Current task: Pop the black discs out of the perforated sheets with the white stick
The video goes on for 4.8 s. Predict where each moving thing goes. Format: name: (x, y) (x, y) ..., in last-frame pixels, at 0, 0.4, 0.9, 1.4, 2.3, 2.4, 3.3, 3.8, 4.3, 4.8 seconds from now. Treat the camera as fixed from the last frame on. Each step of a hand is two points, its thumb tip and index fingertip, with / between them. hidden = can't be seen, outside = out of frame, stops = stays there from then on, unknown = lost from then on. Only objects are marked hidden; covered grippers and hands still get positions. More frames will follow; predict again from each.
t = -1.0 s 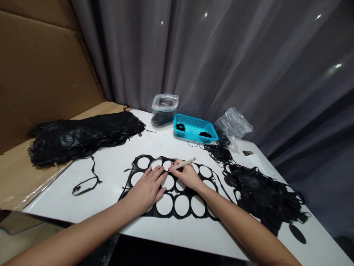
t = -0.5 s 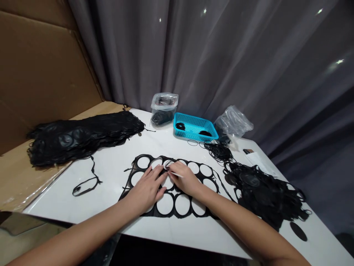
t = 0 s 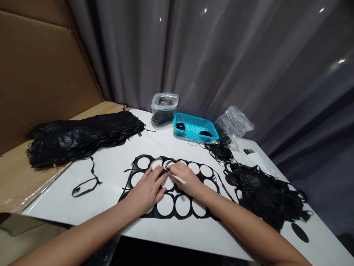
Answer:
white stick: (178, 178) (196, 138) (169, 159) (165, 163) (164, 142) (156, 149) (163, 136) (157, 152) (145, 173) (151, 174)
black perforated sheet: (174, 191) (174, 186) (167, 189) (171, 190) (168, 187) (168, 189) (168, 186) (166, 194) (170, 187) (169, 190)
bunch of thin black rings: (169, 166) (186, 150) (155, 165) (154, 166) (150, 152) (142, 161) (158, 141) (142, 163) (131, 179) (141, 162)
left hand: (164, 187)/(169, 174) (163, 186)/(167, 174) (134, 170)/(141, 162) (145, 185)/(152, 173) (141, 185)/(142, 174) (139, 186)/(141, 176) (136, 186)/(141, 176) (123, 202)/(128, 192) (131, 208)/(132, 192) (129, 207)/(131, 194)
right hand: (170, 176)/(169, 178) (185, 142)/(189, 144) (154, 167)/(160, 168) (154, 168)/(156, 170) (148, 150)/(155, 151) (140, 158)/(148, 159) (161, 141)/(162, 141) (140, 160)/(147, 161) (132, 184)/(138, 186) (150, 160)/(148, 163)

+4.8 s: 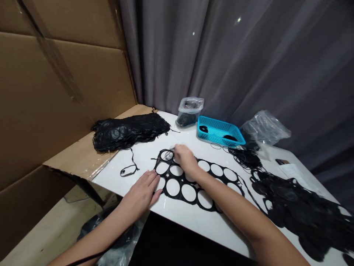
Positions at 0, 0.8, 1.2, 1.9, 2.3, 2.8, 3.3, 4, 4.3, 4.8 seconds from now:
white stick: (179, 166) (187, 168) (187, 170) (209, 146) (203, 170) (202, 178) (228, 148) (228, 171) (265, 171) (289, 199)
black perforated sheet: (195, 183) (197, 179) (196, 179) (197, 180) (197, 178) (197, 176) (196, 176) (196, 175) (195, 174) (203, 175)
bunch of thin black rings: (169, 155) (175, 171) (175, 170) (199, 148) (189, 171) (189, 171) (218, 149) (207, 172) (238, 166) (265, 186)
left hand: (161, 189)/(162, 180) (174, 189)/(177, 179) (173, 189)/(177, 179) (172, 187)/(175, 180) (186, 191)/(191, 181) (185, 191)/(191, 180) (185, 188)/(190, 183) (207, 202)/(212, 193) (205, 204)/(224, 199) (232, 208)/(245, 202)
right hand: (177, 154)/(175, 156) (177, 174)/(182, 178) (177, 173)/(182, 177) (202, 146)/(204, 150) (191, 175)/(196, 179) (191, 179)/(195, 184) (219, 146)/(221, 150) (212, 173)/(218, 177) (246, 162)/(247, 159) (277, 188)/(275, 181)

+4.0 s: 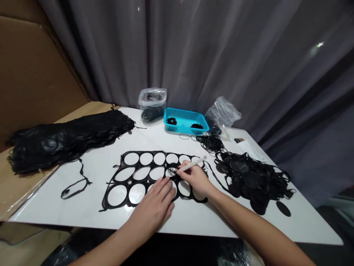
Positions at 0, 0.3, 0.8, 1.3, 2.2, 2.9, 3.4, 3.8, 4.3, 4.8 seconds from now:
white stick: (191, 164) (222, 156) (242, 175) (251, 170) (236, 172) (222, 166) (206, 175) (205, 174) (208, 146) (191, 169)
black perforated sheet: (157, 177) (158, 176) (163, 177) (164, 178) (164, 178) (166, 176) (164, 174) (164, 175) (161, 175) (160, 178)
bunch of thin black rings: (171, 170) (202, 156) (225, 169) (231, 173) (216, 174) (209, 166) (202, 167) (202, 166) (204, 144) (180, 174)
left hand: (173, 201)/(178, 191) (174, 203)/(191, 192) (198, 200)/(208, 191) (210, 204)/(223, 205) (217, 163)/(216, 165) (198, 208)/(197, 187) (193, 209)/(191, 190) (194, 207)/(192, 191) (192, 207)/(193, 191) (177, 199)/(175, 185)
right hand: (177, 170)/(183, 173) (207, 150)/(208, 147) (233, 169)/(231, 162) (234, 170)/(240, 172) (227, 174)/(226, 172) (205, 170)/(209, 172) (192, 179)/(195, 182) (192, 179)/(195, 183) (208, 148)/(204, 150) (179, 177)/(182, 179)

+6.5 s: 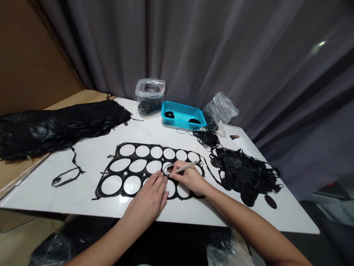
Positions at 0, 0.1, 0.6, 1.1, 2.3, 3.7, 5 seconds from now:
white stick: (184, 168) (182, 168) (189, 149) (230, 162) (215, 192) (206, 194) (189, 188)
bunch of thin black rings: (169, 169) (169, 169) (181, 148) (209, 163) (205, 176) (193, 188) (173, 194)
left hand: (167, 191)/(168, 178) (167, 191)/(169, 178) (167, 190)/(168, 178) (183, 202)/(189, 191) (194, 206)/(198, 195) (180, 218)/(185, 203) (163, 220)/(169, 205)
right hand: (170, 174)/(174, 177) (170, 174)/(174, 177) (185, 146)/(185, 152) (214, 158)/(217, 157) (210, 184)/(206, 184) (189, 198)/(193, 203) (171, 199)/(178, 201)

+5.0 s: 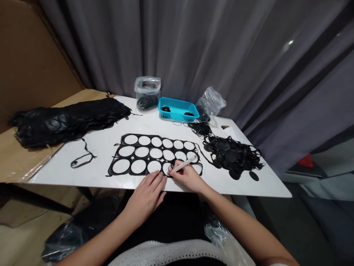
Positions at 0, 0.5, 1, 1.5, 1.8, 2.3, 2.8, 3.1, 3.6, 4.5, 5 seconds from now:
white stick: (184, 164) (176, 181) (194, 136) (180, 148) (187, 137) (148, 128) (133, 130) (139, 112) (199, 147) (204, 162) (190, 155)
bunch of thin black rings: (171, 169) (169, 170) (183, 146) (174, 157) (174, 154) (155, 150) (148, 146) (145, 131) (171, 157) (184, 168) (171, 161)
left hand: (165, 190)/(168, 179) (164, 189)/(169, 179) (164, 190)/(169, 180) (170, 181)/(172, 174) (174, 190)/(178, 174) (173, 191)/(178, 174) (173, 191)/(178, 174) (173, 190)/(179, 175) (162, 167)/(163, 155) (173, 171)/(176, 159) (166, 155)/(165, 154)
right hand: (170, 173)/(175, 174) (169, 180)/(169, 184) (185, 141)/(187, 144) (172, 151)/(177, 151) (175, 147)/(179, 147) (153, 148)/(154, 146) (149, 146)/(146, 145) (146, 132)/(147, 131) (183, 150)/(185, 151) (197, 164)/(198, 162) (185, 155)/(186, 154)

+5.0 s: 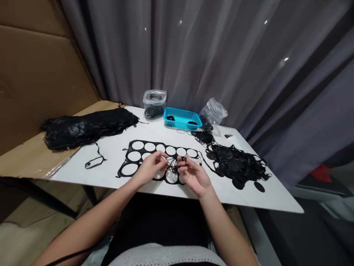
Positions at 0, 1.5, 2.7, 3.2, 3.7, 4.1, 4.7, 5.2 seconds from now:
white stick: (191, 160) (183, 138) (154, 170) (150, 188) (167, 135) (140, 167) (138, 187) (183, 136)
bunch of thin black rings: (173, 166) (182, 141) (144, 172) (141, 173) (157, 143) (129, 173) (128, 172) (168, 139)
left hand: (169, 160)/(168, 159) (151, 191)/(155, 182) (140, 195)/(143, 183) (140, 194)/(143, 183) (138, 197)/(141, 183) (127, 194)/(130, 181) (127, 192)/(131, 182) (125, 189)/(128, 183)
right hand: (186, 159)/(188, 159) (183, 139)/(181, 139) (143, 179)/(147, 181) (141, 186)/(142, 189) (157, 142)/(161, 144) (129, 177)/(133, 179) (127, 185)/(131, 188) (169, 139)/(173, 142)

